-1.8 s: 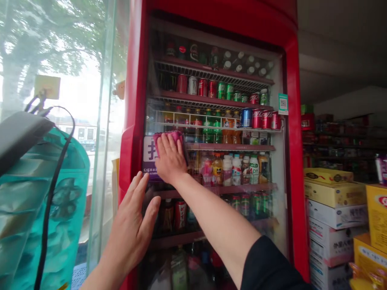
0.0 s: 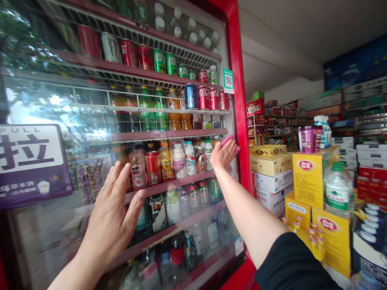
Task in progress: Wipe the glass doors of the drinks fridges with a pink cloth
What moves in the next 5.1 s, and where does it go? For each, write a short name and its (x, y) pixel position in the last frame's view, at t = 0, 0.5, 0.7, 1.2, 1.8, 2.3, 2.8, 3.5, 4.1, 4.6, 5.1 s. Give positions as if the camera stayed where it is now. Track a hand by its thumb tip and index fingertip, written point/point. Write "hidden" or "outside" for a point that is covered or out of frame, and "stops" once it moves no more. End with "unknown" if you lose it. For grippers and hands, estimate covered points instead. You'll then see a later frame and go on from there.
pink and grey cleaning cloth: (228, 145) (153, 151) (178, 130) (230, 129) (203, 156) (219, 158) (216, 164) (110, 174) (47, 150) (52, 217) (142, 181)
left hand: (142, 192)/(129, 164) (160, 182)/(146, 152) (167, 182)/(155, 155) (167, 183)/(157, 158) (132, 208)/(112, 182) (136, 212)/(117, 186) (99, 235)/(74, 210) (34, 249)/outside outside outside outside
right hand: (218, 142)/(229, 137) (149, 176)/(138, 158) (171, 148)/(170, 128) (222, 138)/(227, 124) (191, 169)/(199, 152) (209, 172)/(213, 156) (204, 169)/(217, 158) (104, 204)/(94, 179) (12, 179)/(24, 145) (33, 256)/(5, 232) (119, 202)/(131, 178)

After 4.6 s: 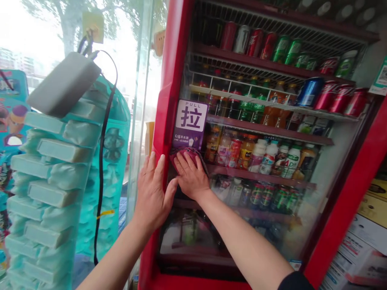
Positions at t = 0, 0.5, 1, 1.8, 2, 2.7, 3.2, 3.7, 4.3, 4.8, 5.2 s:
pink and grey cleaning cloth: (187, 159) (241, 159) (227, 159) (228, 166) (254, 164) (251, 166) (327, 165) (322, 192) (305, 167) (269, 151) (309, 149)
left hand: (175, 180)/(165, 155) (181, 182)/(172, 156) (206, 184)/(199, 160) (243, 185)/(240, 157) (248, 187)/(246, 161) (263, 190)/(264, 163) (263, 195)/(263, 170) (259, 194)/(258, 169) (246, 184)/(247, 160) (240, 172)/(238, 148) (238, 170)/(237, 146)
right hand: (177, 174)/(174, 157) (220, 167)/(234, 154) (214, 174)/(217, 158) (221, 183)/(218, 168) (240, 176)/(246, 160) (245, 180)/(246, 164) (307, 169)/(327, 161) (316, 182)/(334, 188) (284, 173)/(301, 162) (251, 163)/(266, 146) (287, 157)/(304, 143)

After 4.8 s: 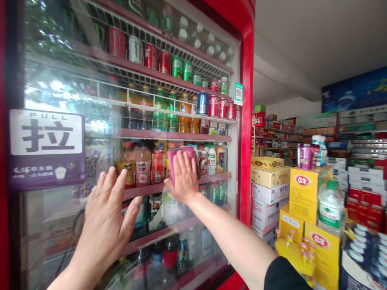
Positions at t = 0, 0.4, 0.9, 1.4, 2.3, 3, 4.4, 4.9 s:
pink and grey cleaning cloth: (182, 160) (213, 150) (224, 152) (171, 129) (144, 107) (47, 117) (164, 165) (55, 158)
left hand: (138, 198)/(127, 170) (134, 196)/(124, 167) (98, 201)/(76, 169) (8, 224)/outside outside outside outside outside
right hand: (169, 177)/(178, 156) (201, 161)/(209, 146) (212, 151)/(227, 147) (153, 136)/(173, 123) (124, 114)/(138, 99) (13, 143)/(10, 103) (151, 180)/(158, 160) (23, 180)/(8, 154)

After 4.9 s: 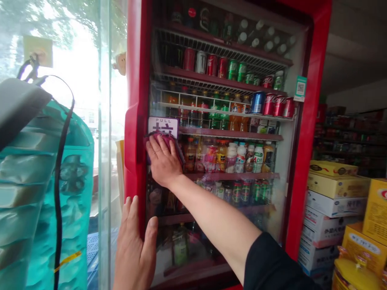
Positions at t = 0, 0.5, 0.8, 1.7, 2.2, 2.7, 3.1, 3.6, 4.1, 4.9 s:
pink and grey cleaning cloth: (164, 145) (225, 133) (229, 136) (257, 140) (217, 145) (269, 136) (292, 156) (243, 157) (224, 159) (161, 166)
left hand: (154, 218)/(135, 196) (184, 203)/(169, 180) (193, 186)/(179, 162) (220, 178)/(210, 153) (234, 177)/(225, 152) (243, 178)/(236, 155) (236, 181)/(228, 159) (207, 190)/(194, 170) (175, 198)/(160, 177) (146, 211)/(129, 189)
right hand: (154, 156)/(147, 141) (216, 146)/(220, 130) (215, 146)/(223, 132) (243, 145)/(253, 134) (216, 159)/(210, 146) (259, 146)/(264, 132) (282, 159)/(292, 152) (227, 166)/(237, 153) (210, 171)/(215, 156) (147, 184)/(145, 167)

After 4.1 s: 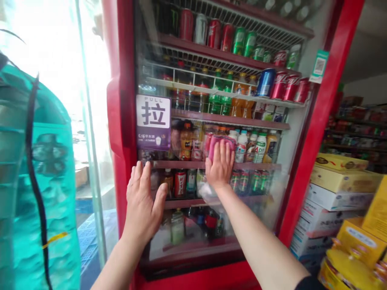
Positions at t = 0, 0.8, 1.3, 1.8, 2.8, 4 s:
pink and grey cleaning cloth: (222, 147) (152, 151) (201, 154) (267, 169) outside outside
left hand: (164, 185)/(148, 162) (133, 197)/(114, 174) (162, 201)/(147, 178) (181, 208)/(167, 187) outside outside
right hand: (206, 159)/(213, 144) (138, 170)/(135, 151) (193, 168)/(189, 156) (269, 170)/(269, 160) outside outside

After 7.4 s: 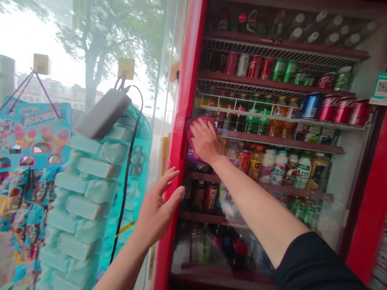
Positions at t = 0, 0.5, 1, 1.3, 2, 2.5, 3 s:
pink and grey cleaning cloth: (201, 130) (198, 163) (202, 128) (263, 125) (219, 118) (269, 127) (230, 135)
left hand: (184, 187)/(180, 172) (189, 189)/(186, 175) (200, 175)/(194, 158) (201, 175)/(194, 157) (211, 175)/(201, 155) (204, 178)/(194, 157) (222, 157)/(218, 134)
right hand: (193, 138)/(189, 128) (187, 175)/(185, 159) (193, 140)/(192, 123) (247, 129)/(258, 115) (208, 131)/(209, 114) (257, 133)/(269, 118) (222, 147)/(223, 129)

